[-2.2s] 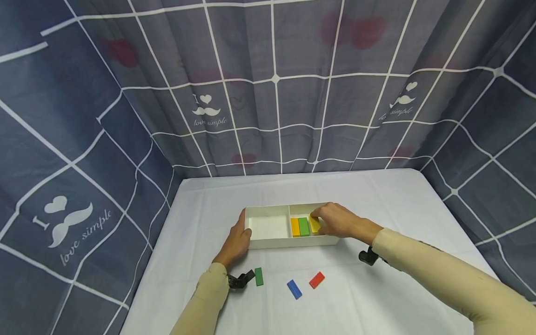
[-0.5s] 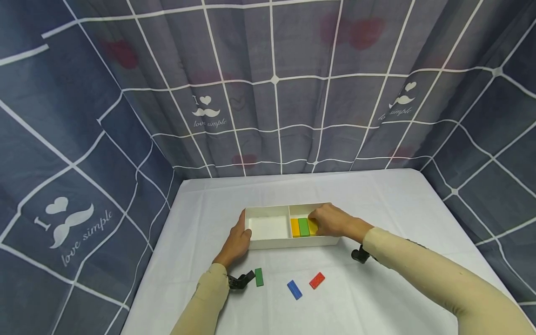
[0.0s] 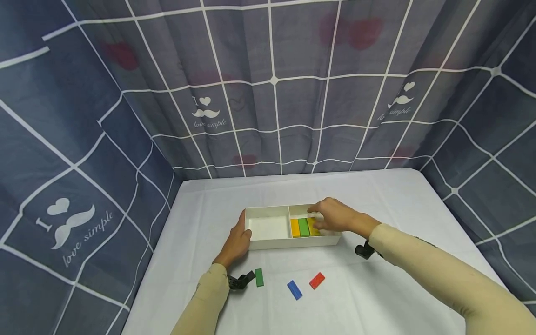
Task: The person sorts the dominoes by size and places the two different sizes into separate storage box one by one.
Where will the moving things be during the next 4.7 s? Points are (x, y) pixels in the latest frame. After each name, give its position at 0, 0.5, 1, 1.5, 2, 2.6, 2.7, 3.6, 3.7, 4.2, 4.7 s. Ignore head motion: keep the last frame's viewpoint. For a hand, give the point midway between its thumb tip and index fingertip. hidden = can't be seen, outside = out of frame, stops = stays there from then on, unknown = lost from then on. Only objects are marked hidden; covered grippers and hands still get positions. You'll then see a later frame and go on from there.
left hand: (245, 220) (245, 220) (245, 220) (245, 220) (245, 217) (251, 213) (255, 216) (285, 256) (287, 263) (292, 298) (295, 307)
right hand: (309, 221) (314, 203) (325, 197) (324, 201) stops

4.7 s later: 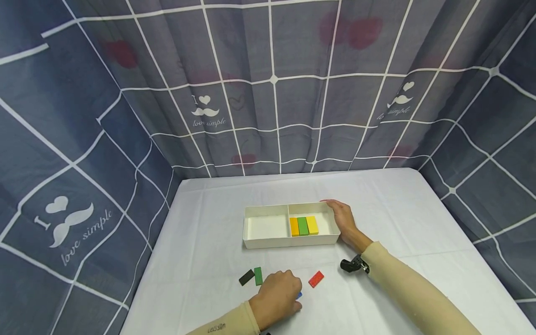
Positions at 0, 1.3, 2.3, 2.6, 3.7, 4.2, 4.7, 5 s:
blue domino: (296, 291) hidden (292, 283) (285, 270) (278, 221) (281, 223) stops
left hand: (295, 306) (293, 295) (287, 284) (280, 271) (275, 225) (279, 225) stops

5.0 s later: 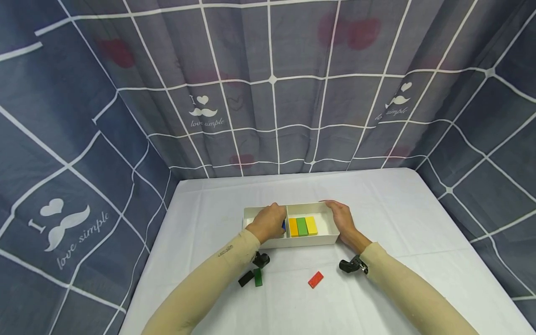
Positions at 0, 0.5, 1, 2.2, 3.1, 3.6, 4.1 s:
left hand: (282, 229) (284, 229) (286, 229) (288, 230) (284, 223) (294, 225) (311, 245)

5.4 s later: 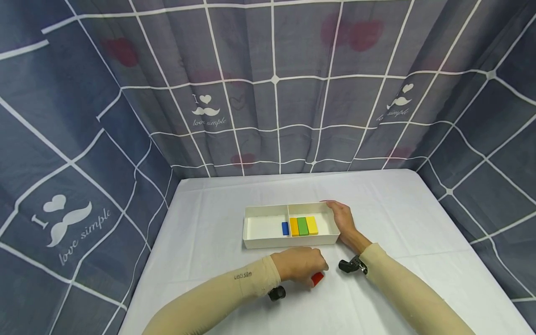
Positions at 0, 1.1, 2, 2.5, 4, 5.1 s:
red domino: (317, 278) (315, 282) (315, 282) (315, 280) (306, 251) (291, 228)
left hand: (317, 284) (312, 286) (312, 285) (310, 282) (302, 257) (288, 235)

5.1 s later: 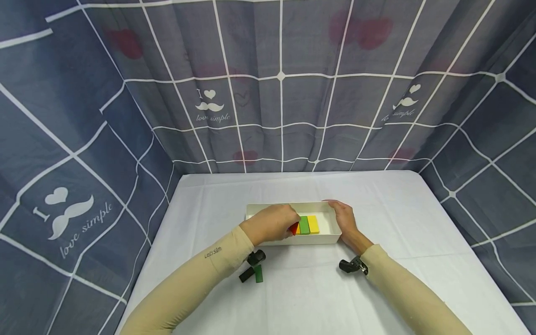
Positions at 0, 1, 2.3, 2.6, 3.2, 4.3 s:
red domino: (294, 227) (283, 224) stops
left hand: (291, 234) (282, 229) stops

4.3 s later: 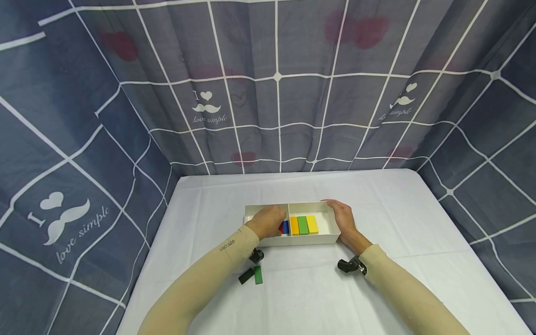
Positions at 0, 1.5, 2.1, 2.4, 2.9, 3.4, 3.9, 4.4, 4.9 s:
left hand: (279, 232) (273, 236) (271, 241) (270, 247) (264, 259) (258, 274) (255, 279) (257, 278) (259, 276)

